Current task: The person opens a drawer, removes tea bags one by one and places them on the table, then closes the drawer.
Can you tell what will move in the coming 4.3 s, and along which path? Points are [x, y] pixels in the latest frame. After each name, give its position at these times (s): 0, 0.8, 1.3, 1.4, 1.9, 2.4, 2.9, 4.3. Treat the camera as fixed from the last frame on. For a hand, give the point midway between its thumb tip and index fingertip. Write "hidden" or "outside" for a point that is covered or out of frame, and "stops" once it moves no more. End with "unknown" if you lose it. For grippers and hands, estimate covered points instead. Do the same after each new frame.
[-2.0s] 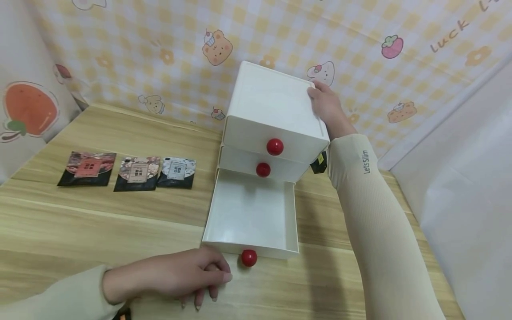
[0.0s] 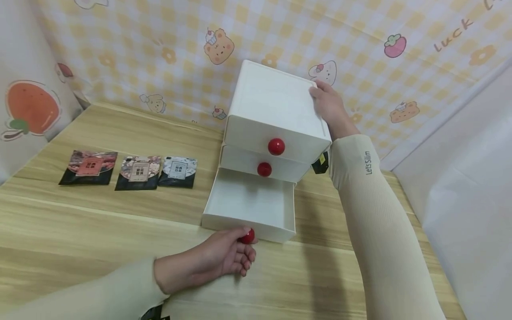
white plastic drawer with red knob: [251, 208] [256, 194] [256, 189] [256, 188] [257, 185] stops
left hand: [250, 238] [258, 216] [259, 203] [259, 201] [258, 195] [258, 189] [257, 189] [240, 193]

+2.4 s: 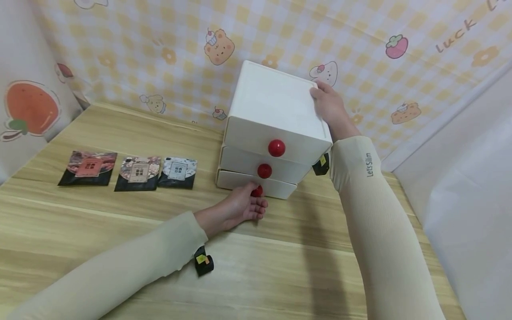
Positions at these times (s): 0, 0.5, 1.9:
left hand: [258, 191] [257, 190] [240, 195]

